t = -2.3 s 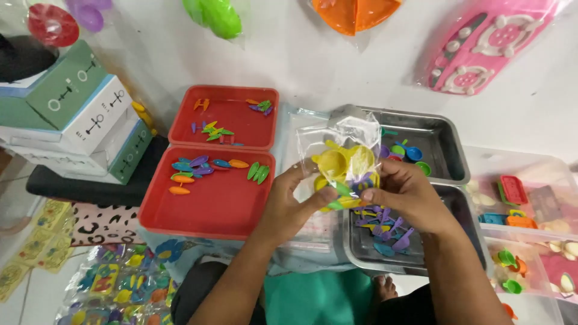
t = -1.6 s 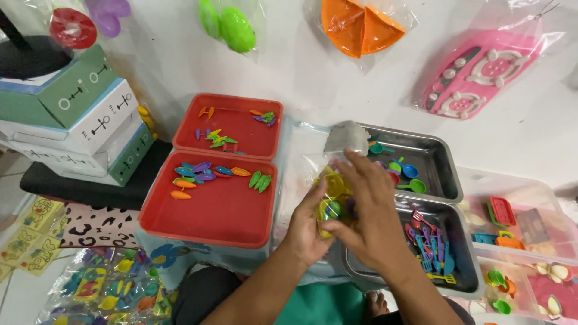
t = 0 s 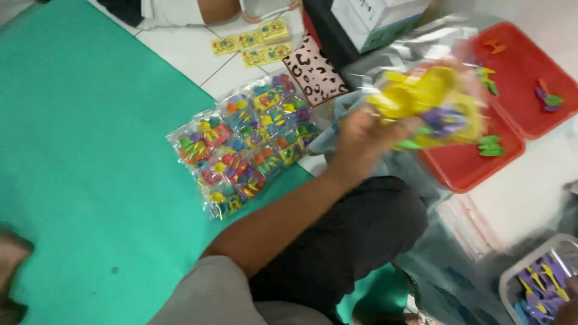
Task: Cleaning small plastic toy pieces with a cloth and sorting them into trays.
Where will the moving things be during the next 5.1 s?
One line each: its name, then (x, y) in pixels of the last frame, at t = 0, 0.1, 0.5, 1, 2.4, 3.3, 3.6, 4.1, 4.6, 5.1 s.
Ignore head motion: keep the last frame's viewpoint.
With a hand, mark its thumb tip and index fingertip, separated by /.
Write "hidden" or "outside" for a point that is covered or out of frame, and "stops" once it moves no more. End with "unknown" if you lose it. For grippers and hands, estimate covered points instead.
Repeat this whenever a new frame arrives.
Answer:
clear bag of yellow toy kitchen pieces: (426, 101) (321, 79) (207, 143) (260, 150) (268, 142) stops
left hand: (405, 127)/(408, 105) (313, 100)/(307, 87) (209, 146)/(205, 153) (261, 150)/(249, 153) (239, 177)/(229, 165) (240, 191)/(238, 178) (283, 176)/(285, 173) unknown

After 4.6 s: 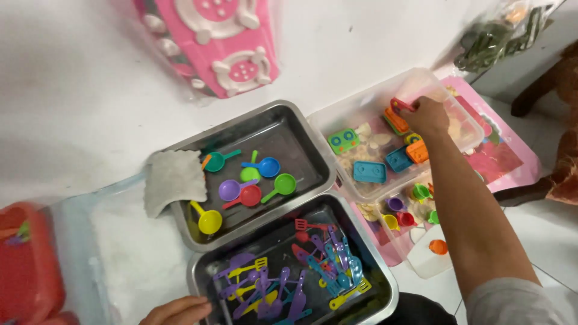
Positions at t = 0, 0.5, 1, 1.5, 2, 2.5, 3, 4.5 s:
red toy stove with blue burners: (402, 107) (395, 227) (413, 183) (431, 170) (439, 155) (462, 200) (461, 199) (435, 187)
grey and purple cloth: (174, 179) (174, 179) (426, 142) (404, 178) (374, 196) (402, 184) (408, 182) (405, 180)
left hand: (219, 324)/(211, 303) (393, 250)/(365, 172) (405, 142)/(396, 142) (406, 135)/(429, 128) (401, 137)/(449, 131) (446, 160)/(458, 153) (441, 160)/(458, 181) (426, 150)/(438, 139)
right hand: (405, 113)/(413, 112) (405, 220)/(383, 209) (433, 154)/(441, 138) (430, 200)/(425, 181) (433, 212)/(430, 188) (451, 203)/(458, 178) (450, 202)/(458, 179) (439, 198)/(440, 175)

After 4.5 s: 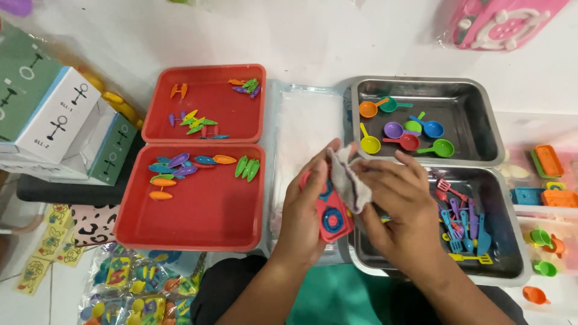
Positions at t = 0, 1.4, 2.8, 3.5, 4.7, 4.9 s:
red toy stove with blue burners: (330, 209) (321, 220) (328, 220) (287, 188) (313, 187) (324, 186)
grey and purple cloth: (349, 181) (332, 203) (348, 198) (315, 236) (331, 232) (343, 233)
left hand: (317, 165)/(337, 141) (297, 171)/(338, 147) (315, 179)/(336, 144) (232, 179)/(293, 135) (277, 172)/(339, 146) (294, 179)/(356, 154)
right hand: (358, 207)/(348, 182) (337, 226)/(332, 197) (344, 222)/(343, 194) (316, 247)/(315, 231) (329, 242)/(326, 221) (339, 232)/(340, 212)

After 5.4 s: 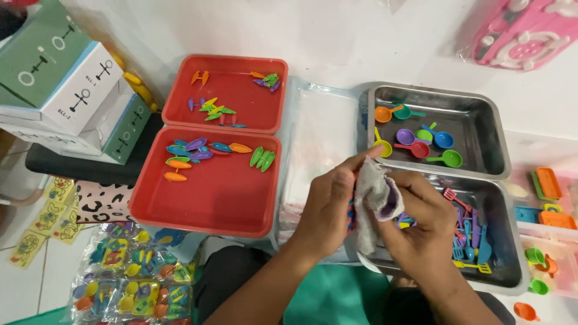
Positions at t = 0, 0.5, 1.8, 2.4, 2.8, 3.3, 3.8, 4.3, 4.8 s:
red toy stove with blue burners: (350, 209) (339, 181) (347, 228) (327, 219) (283, 169) (289, 168) (295, 167) (302, 165) (374, 193)
grey and purple cloth: (375, 199) (346, 226) (362, 175) (348, 172) (304, 202) (348, 163) (326, 184) (322, 191) (408, 174)
left hand: (343, 172)/(381, 153) (307, 161)/(367, 147) (356, 181)/(366, 176) (282, 144)/(342, 131) (240, 149)/(282, 133) (314, 167)/(358, 155) (282, 151)/(344, 133) (273, 139)/(325, 130) (355, 170)/(377, 189)
right hand: (371, 210)/(371, 187) (341, 239)/(340, 218) (366, 218)/(356, 189) (362, 224)/(341, 191) (332, 241)/(308, 215) (343, 207)/(333, 170) (333, 231)/(326, 199) (342, 235)/(313, 198) (409, 191)/(409, 172)

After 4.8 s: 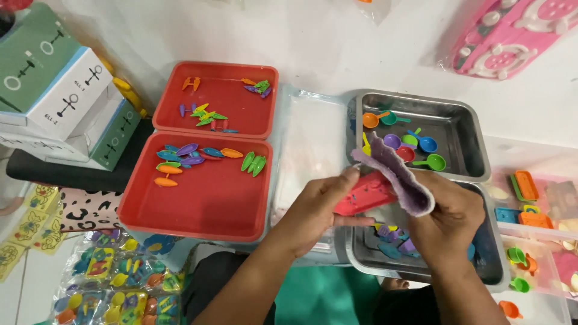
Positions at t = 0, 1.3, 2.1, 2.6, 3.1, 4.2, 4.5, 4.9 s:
red toy stove with blue burners: (366, 194) (365, 172) (376, 173) (375, 176) (374, 179) (367, 174) (370, 167) (375, 171)
grey and purple cloth: (397, 176) (387, 164) (395, 158) (398, 163) (391, 167) (376, 201) (389, 174) (397, 172)
left hand: (348, 172)/(369, 190) (350, 170)/(375, 178) (360, 178)/(386, 177) (364, 179)/(383, 162) (364, 180)/(382, 164) (355, 175)/(375, 159) (355, 176)/(379, 181) (361, 180)/(380, 191)
right hand: (398, 192)/(398, 173) (375, 194)/(376, 182) (387, 184)/(391, 170) (382, 189)/(386, 176) (390, 186)/(388, 173) (380, 192)/(384, 179) (367, 202)/(366, 187) (373, 197)/(375, 187)

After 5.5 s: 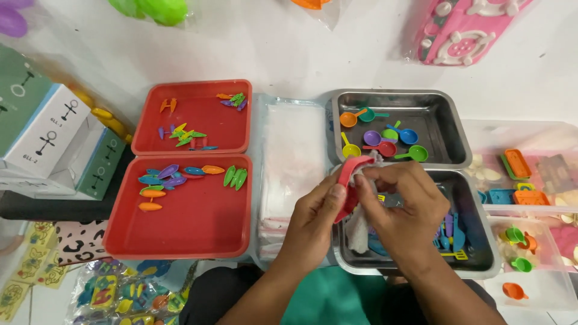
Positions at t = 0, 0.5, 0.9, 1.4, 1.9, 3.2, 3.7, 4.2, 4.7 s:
red toy stove with blue burners: (350, 183) (338, 174) (346, 169) (338, 183) (327, 178) (336, 185) (329, 179) (329, 178) (320, 169)
grey and purple cloth: (361, 203) (349, 186) (355, 194) (380, 188) (378, 186) (357, 159) (349, 164) (346, 176) (347, 177)
left hand: (339, 189)/(357, 166) (335, 184)/(345, 155) (343, 189)/(347, 156) (319, 182)/(337, 170) (310, 175)/(331, 160) (328, 186)/(337, 155) (317, 178)/(329, 150) (313, 181)/(324, 148) (302, 176)/(312, 143)
right hand: (358, 179)/(367, 173) (346, 183)/(341, 171) (361, 173)/(351, 170) (408, 162)/(397, 154) (385, 155)/(381, 152) (357, 179)/(344, 167) (359, 189)/(352, 169) (350, 197)/(343, 176) (354, 200)/(347, 175)

